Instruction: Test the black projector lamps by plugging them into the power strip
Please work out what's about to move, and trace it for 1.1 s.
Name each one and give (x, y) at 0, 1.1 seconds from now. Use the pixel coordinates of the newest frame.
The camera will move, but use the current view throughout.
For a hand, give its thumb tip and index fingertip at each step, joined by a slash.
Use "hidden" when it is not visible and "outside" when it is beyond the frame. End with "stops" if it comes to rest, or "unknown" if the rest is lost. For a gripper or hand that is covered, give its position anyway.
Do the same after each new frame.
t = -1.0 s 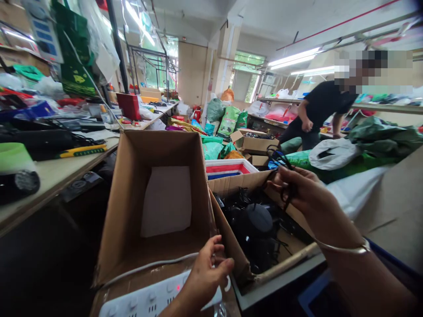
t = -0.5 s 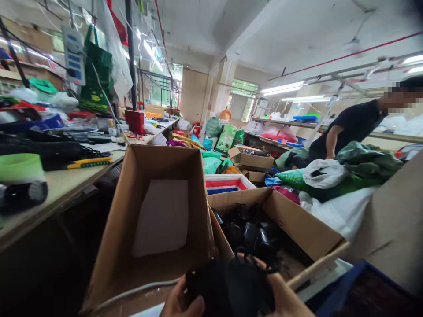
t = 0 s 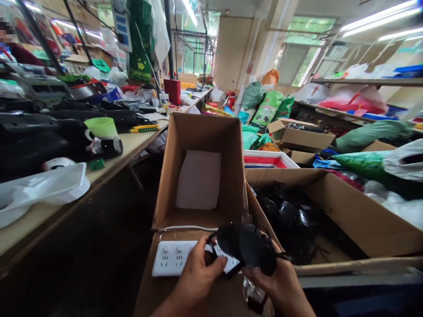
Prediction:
black projector lamp: (243, 247) (209, 216)
left hand: (225, 254)/(218, 246) (194, 226)/(184, 223)
right hand: (249, 267)/(253, 243) (239, 252)/(240, 250)

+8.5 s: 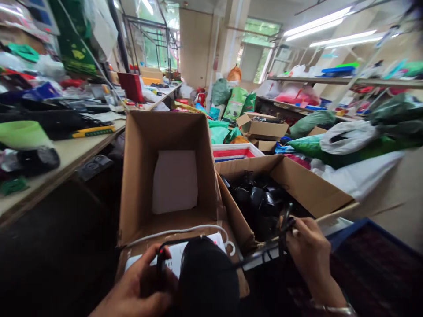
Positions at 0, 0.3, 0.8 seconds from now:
black projector lamp: (205, 277) (156, 233) (169, 227)
right hand: (285, 224)/(283, 220) (250, 228)/(255, 246) (215, 244)/(217, 244)

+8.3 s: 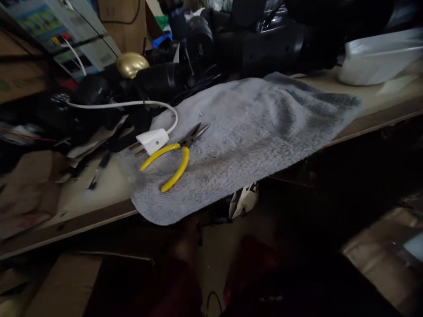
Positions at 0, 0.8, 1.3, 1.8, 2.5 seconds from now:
black projector lamp: hidden hidden hidden (256, 256) (358, 303)

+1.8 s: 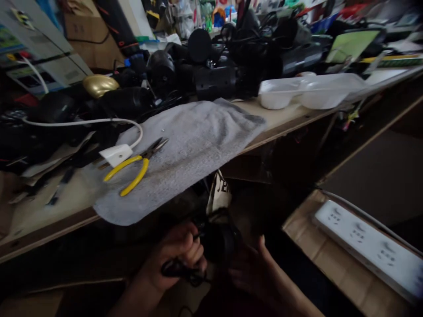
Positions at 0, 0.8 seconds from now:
black projector lamp: (215, 244) (274, 258)
left hand: (192, 241)/(195, 240) (258, 284)/(254, 231)
right hand: (256, 235)/(231, 245) (292, 300)/(293, 233)

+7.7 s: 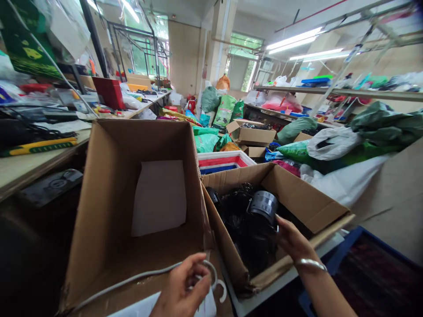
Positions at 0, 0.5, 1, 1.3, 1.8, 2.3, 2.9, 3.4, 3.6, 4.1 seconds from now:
black projector lamp: (262, 214) (245, 245) (241, 267) (205, 261) (205, 269) (220, 271) (209, 274) (207, 268) (226, 247) (215, 243)
left hand: (208, 275)/(207, 260) (245, 255)/(232, 237) (233, 284)/(222, 241) (198, 274)/(194, 244) (196, 278)/(193, 266) (201, 267)/(203, 258) (200, 269)/(197, 261) (194, 266)/(191, 263) (209, 250)/(204, 246) (175, 282)/(175, 262)
right hand: (270, 215)/(266, 217) (267, 226)/(245, 230) (274, 238)/(268, 210) (250, 237)/(240, 231) (209, 302)/(216, 236) (248, 227)/(248, 225) (243, 249)/(236, 220) (295, 214)/(302, 209) (272, 239)/(271, 219) (222, 289)/(217, 253)

